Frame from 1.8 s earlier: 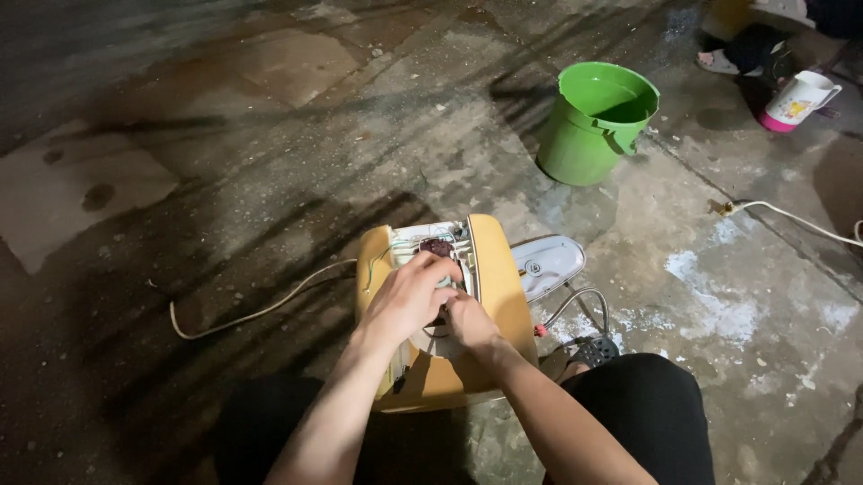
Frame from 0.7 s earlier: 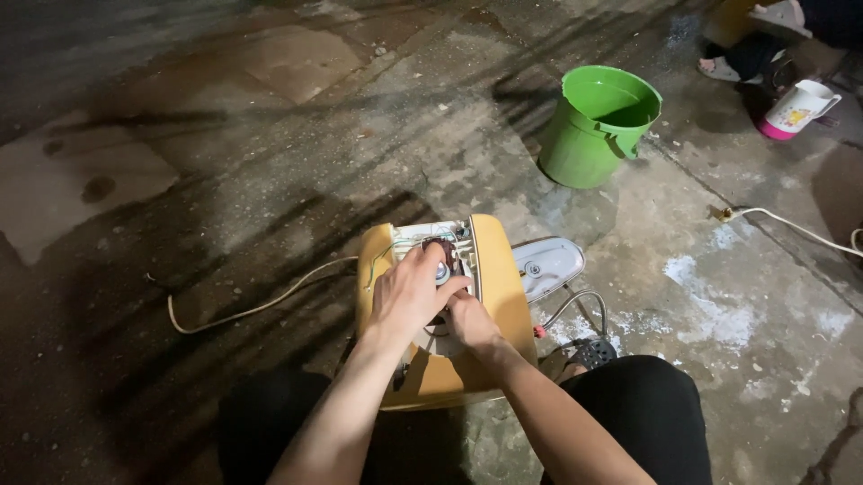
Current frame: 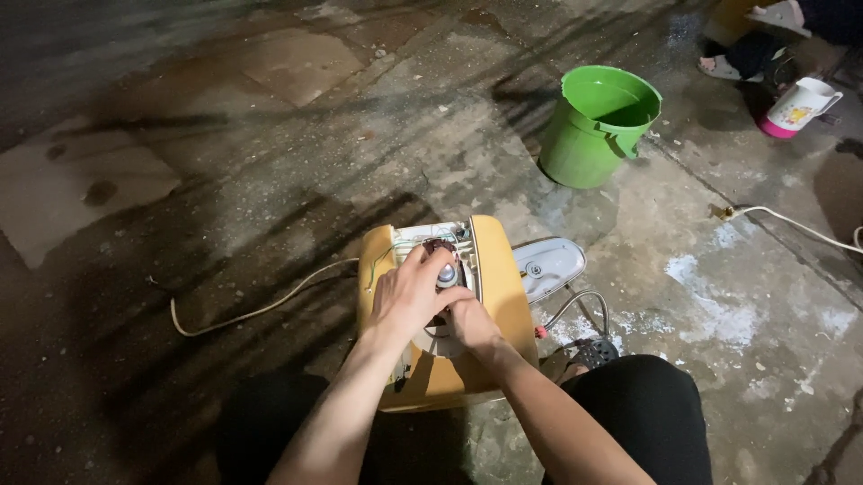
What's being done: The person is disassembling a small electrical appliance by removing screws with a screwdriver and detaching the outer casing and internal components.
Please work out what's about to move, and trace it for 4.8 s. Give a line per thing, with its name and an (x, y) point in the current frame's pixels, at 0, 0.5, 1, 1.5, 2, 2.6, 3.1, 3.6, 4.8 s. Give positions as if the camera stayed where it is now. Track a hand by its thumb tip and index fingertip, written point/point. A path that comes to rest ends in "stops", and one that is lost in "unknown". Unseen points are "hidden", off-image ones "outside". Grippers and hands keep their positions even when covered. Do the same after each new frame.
left hand: (465, 292)/(452, 267) (457, 292)/(471, 276) (459, 300)/(477, 278) (462, 297)/(473, 268) (470, 291)/(460, 261) (467, 284)/(456, 256) (460, 284)/(453, 253) (457, 278)/(442, 254) (381, 275)/(371, 231)
right hand: (445, 308)/(452, 303) (446, 307)/(453, 303) (445, 308)/(452, 304) (446, 308)/(453, 305) (446, 307)/(453, 304) (445, 306)/(452, 303) (445, 308)/(452, 306) (434, 302)/(437, 289) (410, 275)/(428, 264)

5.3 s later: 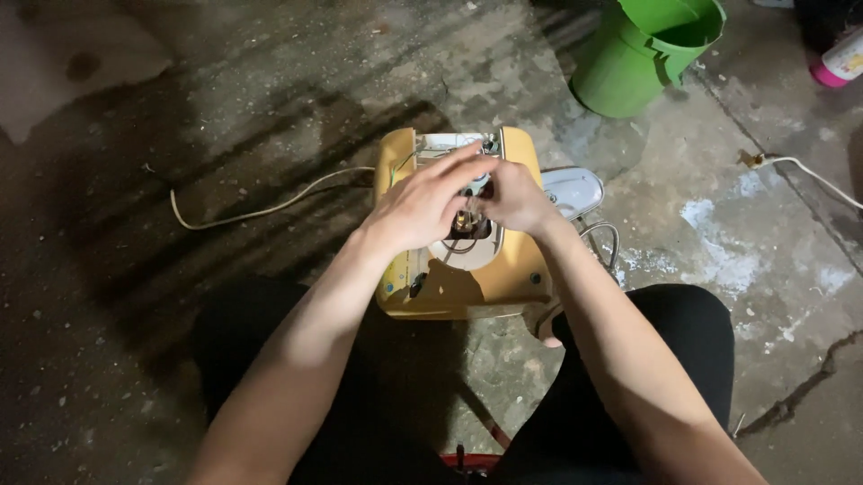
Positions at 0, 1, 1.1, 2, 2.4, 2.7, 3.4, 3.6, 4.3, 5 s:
left hand: (457, 201)/(498, 161) (502, 199)/(504, 163) (503, 199)/(513, 168) (488, 192)/(484, 158) (490, 193)/(506, 171) (492, 188)/(500, 167) (491, 199)/(497, 167) (494, 198)/(489, 164) (489, 197)/(489, 163) (490, 189)/(483, 154)
right hand: (465, 204)/(467, 175) (460, 236)/(469, 226) (461, 235)/(469, 225) (459, 233)/(467, 224) stops

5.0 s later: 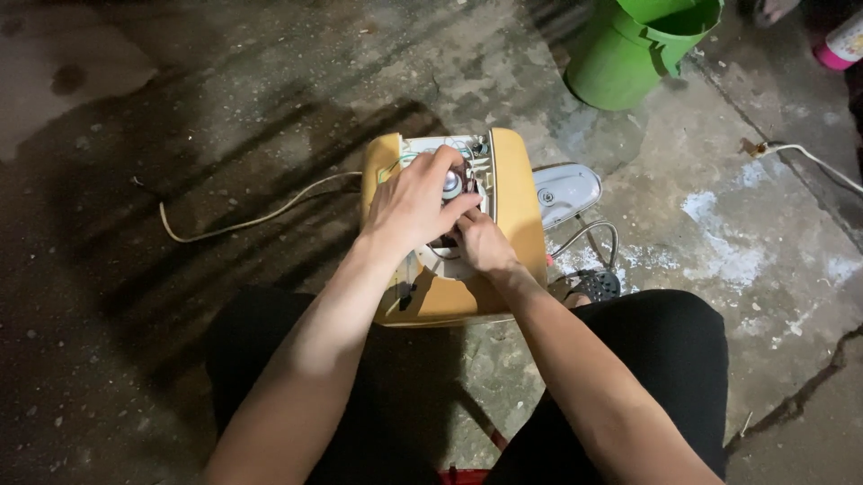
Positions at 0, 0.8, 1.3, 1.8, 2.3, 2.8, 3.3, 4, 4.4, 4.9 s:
screwdriver with silver-capped handle: (450, 186) (457, 189) (449, 184) (456, 186) (453, 188) (452, 192) (451, 191) (456, 190) (456, 192) (465, 195)
left hand: (471, 201)/(461, 164) (467, 207)/(474, 168) (464, 199)/(458, 160) (461, 205)/(469, 163) (454, 201)/(466, 168) (449, 203)/(468, 170) (449, 198)/(461, 167) (463, 207)/(468, 168) (466, 211)/(459, 178) (475, 215)/(481, 173)

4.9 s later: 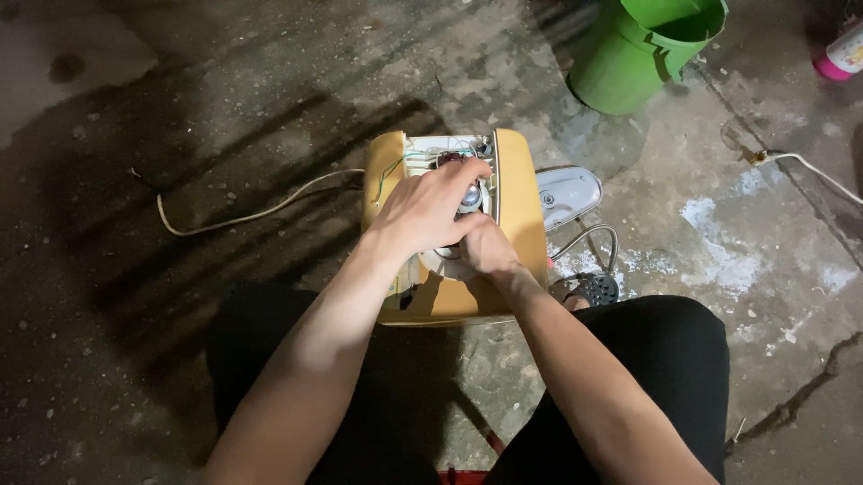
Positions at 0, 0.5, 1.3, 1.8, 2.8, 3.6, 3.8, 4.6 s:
screwdriver with silver-capped handle: (469, 197) (467, 192) (467, 187) (466, 185) (464, 183) (485, 203) (479, 196) (438, 201)
left hand: (481, 217)/(488, 175) (477, 209)/(482, 172) (474, 208)/(480, 169) (473, 208)/(477, 172) (469, 210)/(471, 174) (478, 229)/(481, 191) (476, 222)/(487, 180) (444, 218)/(443, 186)

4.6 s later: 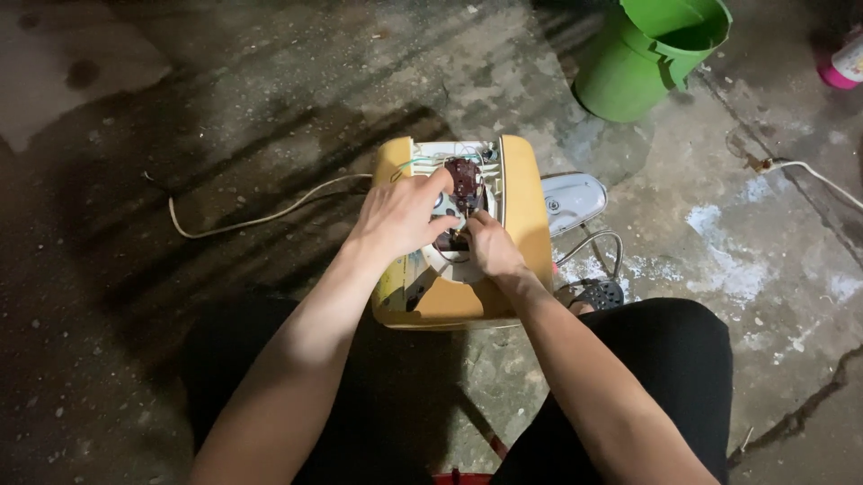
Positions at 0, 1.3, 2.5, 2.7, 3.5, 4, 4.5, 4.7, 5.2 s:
screwdriver with silver-capped handle: (444, 206) (443, 206) (460, 221) (469, 220) (469, 187) (472, 191) (495, 207) (498, 212) (486, 206)
left hand: (449, 223)/(449, 192) (438, 220)/(436, 191) (463, 236)/(460, 220) (474, 223)/(473, 228) (461, 199)/(450, 210) (461, 204)/(446, 214) (488, 214)/(471, 226) (493, 218)/(474, 232) (478, 214)/(464, 227)
right hand: (463, 235)/(467, 235) (474, 233)/(469, 214) (501, 228)/(487, 210) (516, 221)/(502, 203) (623, 187)/(625, 171) (660, 235)/(659, 221) (643, 237)/(644, 223) (629, 228)/(626, 214) (607, 198)/(602, 185)

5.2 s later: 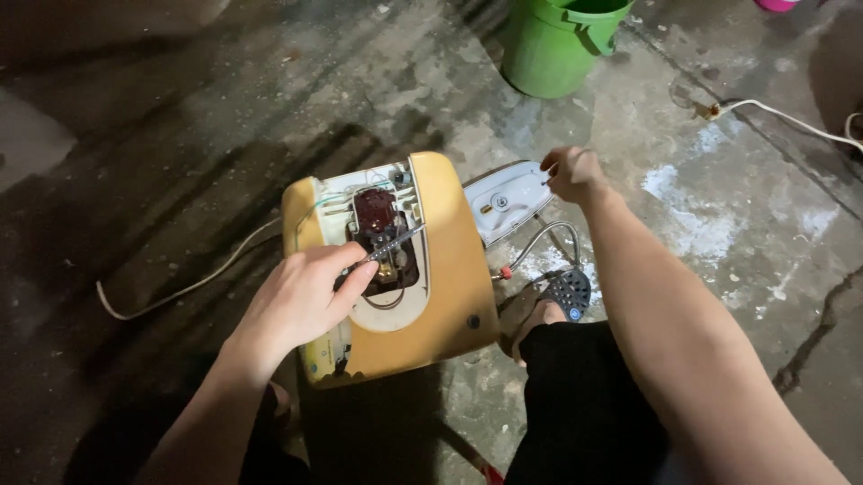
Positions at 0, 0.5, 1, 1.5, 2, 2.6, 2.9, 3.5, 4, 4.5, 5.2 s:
screwdriver with silver-capped handle: (379, 252) (365, 245) (345, 256) (283, 286) (264, 290) (268, 287) (272, 287) (274, 285) (284, 286) (286, 288) (297, 292)
left hand: (368, 265)/(362, 279) (352, 260)/(346, 275) (326, 273)/(322, 289) (267, 302)/(265, 323) (252, 304)/(243, 332) (256, 302)/(241, 332) (258, 301)/(249, 326) (263, 302)/(261, 318) (272, 305)/(266, 322) (278, 306)/(274, 319) (294, 318)/(290, 332)
right hand: (548, 186)/(541, 172) (550, 172)/(542, 166) (403, 242)/(370, 215) (428, 274)/(400, 239) (416, 282)/(402, 253) (429, 292)/(418, 275) (421, 262)/(388, 239) (417, 258)/(387, 237) (403, 271)/(384, 237) (405, 277)/(377, 234) (389, 274)/(386, 251)

